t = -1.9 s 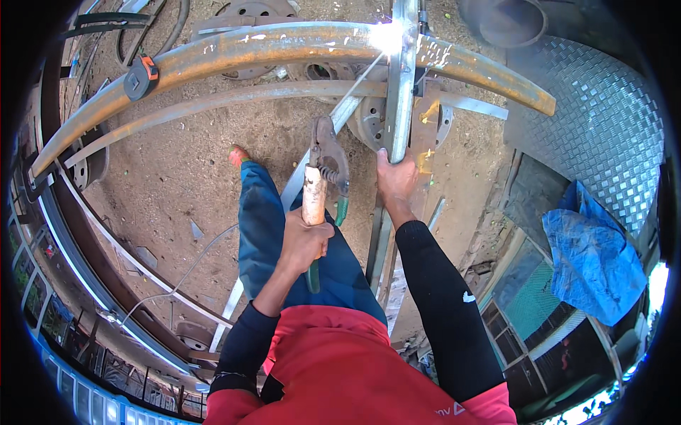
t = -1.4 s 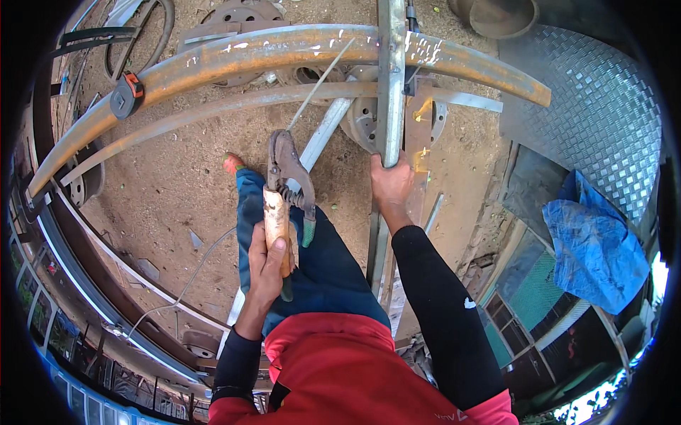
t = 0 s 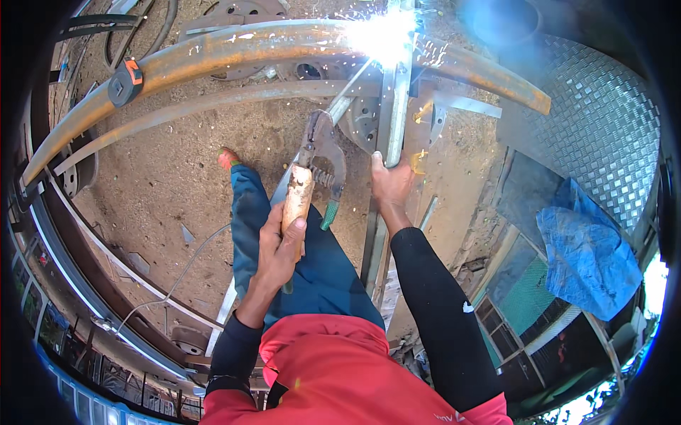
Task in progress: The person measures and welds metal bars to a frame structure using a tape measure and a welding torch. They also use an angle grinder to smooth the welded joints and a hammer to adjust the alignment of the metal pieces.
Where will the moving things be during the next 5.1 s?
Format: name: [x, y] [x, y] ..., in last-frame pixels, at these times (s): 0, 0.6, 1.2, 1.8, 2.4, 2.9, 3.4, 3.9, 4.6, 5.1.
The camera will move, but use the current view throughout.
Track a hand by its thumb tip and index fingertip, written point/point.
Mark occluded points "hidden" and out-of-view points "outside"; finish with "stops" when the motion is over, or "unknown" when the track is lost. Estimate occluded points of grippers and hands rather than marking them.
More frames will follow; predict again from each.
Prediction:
welding electrode holder with wooden handle: [301, 185] [302, 191] [315, 188] [313, 195] [321, 189] [324, 189] [319, 196] [327, 190] [325, 190] [316, 189]
left hand: [301, 218]/[301, 205] [303, 223]/[303, 209] [315, 220]/[316, 207] [315, 223]/[317, 211] [321, 221]/[322, 208] [326, 220]/[324, 207] [324, 222]/[323, 209] [330, 219]/[327, 208] [326, 217]/[327, 207] [320, 216]/[322, 207]

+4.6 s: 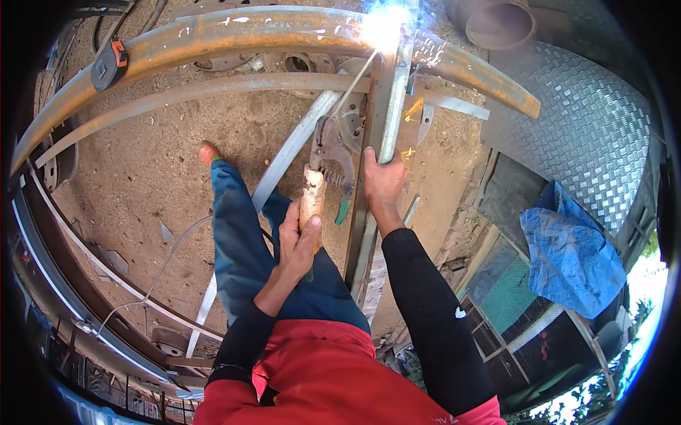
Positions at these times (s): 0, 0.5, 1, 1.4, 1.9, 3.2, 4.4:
welding electrode holder with wooden handle: [314, 186] [305, 185] [312, 183] [309, 188] [312, 184] [314, 184] [535, 274]
left hand: [315, 215]/[315, 204] [309, 214]/[310, 204] [314, 211]/[314, 202] [311, 215]/[313, 207] [316, 211]/[315, 203] [317, 211]/[318, 202] [465, 308]/[471, 279]
right hand: [369, 150]/[384, 148] [372, 150]/[383, 151] [372, 149]/[383, 151] [371, 150]/[383, 151] [373, 148]/[383, 150] [370, 149]/[383, 150] [504, 316]/[477, 299]

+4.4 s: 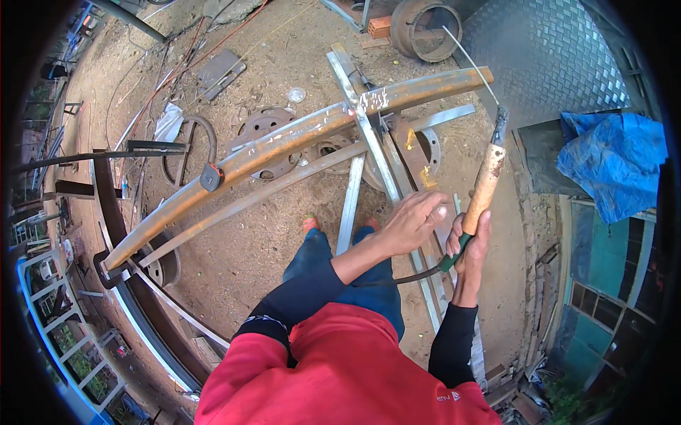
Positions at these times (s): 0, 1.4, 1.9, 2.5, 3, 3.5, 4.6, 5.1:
welding electrode holder with wooden handle: [492, 167] [416, 148] [415, 143] [410, 152] [409, 158] [404, 157] stops
left hand: [444, 214]/[445, 198] [395, 194]/[390, 197] [397, 192]/[391, 191] stops
right hand: [493, 211]/[467, 212] [435, 177]/[429, 167] [434, 173]/[430, 161] [427, 180]/[425, 169] [423, 188]/[424, 174] [418, 188]/[419, 172] stops

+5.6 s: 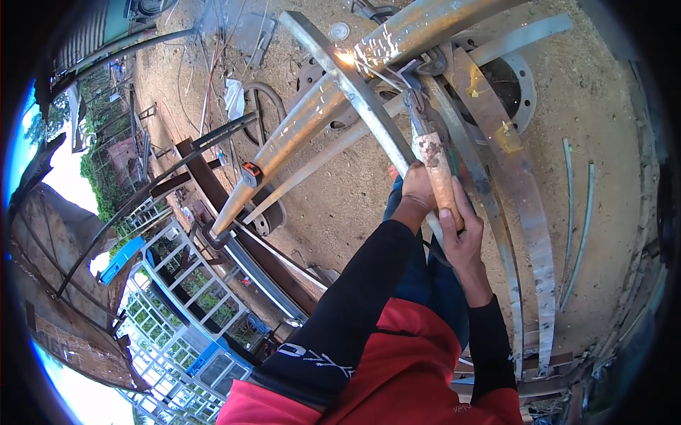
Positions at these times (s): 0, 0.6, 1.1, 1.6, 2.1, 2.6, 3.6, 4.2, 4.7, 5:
welding electrode holder with wooden handle: [432, 152] [433, 151] [426, 150] [426, 151] [451, 176] [441, 162] [438, 159] [441, 162] [433, 160] [441, 164]
right hand: [446, 210]/[457, 178] [444, 212]/[458, 178] [442, 207]/[451, 175] [442, 208]/[453, 174] [461, 237]/[472, 206] [456, 217]/[463, 189] [452, 214]/[459, 188] [452, 219]/[460, 191] [447, 215]/[457, 185] [449, 221]/[460, 191]

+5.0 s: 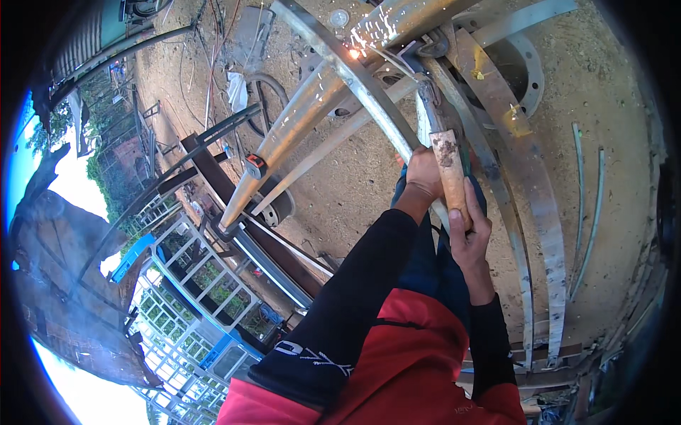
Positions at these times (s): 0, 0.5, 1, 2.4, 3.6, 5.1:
welding electrode holder with wooden handle: [446, 150] [427, 157] [419, 157] [431, 149] [432, 143] outside
left hand: [453, 167]/[449, 160] [454, 169]/[447, 158] [454, 167]/[448, 161] [439, 154]/[447, 151] [454, 166]/[447, 160] [447, 254]/[449, 251]
right hand: [456, 211]/[467, 179] [438, 217]/[450, 186] [431, 217]/[442, 186] [446, 207]/[455, 177] [449, 201]/[461, 168] outside

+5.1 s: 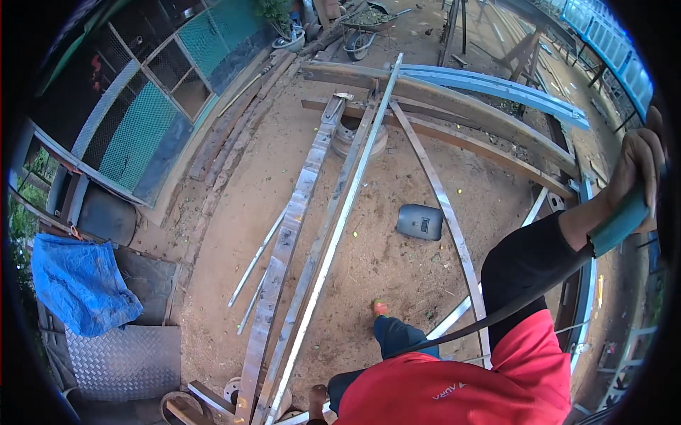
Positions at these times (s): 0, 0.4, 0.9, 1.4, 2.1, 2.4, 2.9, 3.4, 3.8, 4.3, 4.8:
welding electrode holder with wooden handle: hidden [546, 57] [436, 133] [447, 97] [316, 45] [306, 16] [364, 79] stops
left hand: [327, 391]/[325, 391] [364, 272]/[366, 261] [402, 197]/[400, 200] [341, 162]/[343, 167] [332, 54]/[325, 57] [311, 24]/[308, 30] [365, 79]/[363, 83] [371, 80]/[368, 84] stops

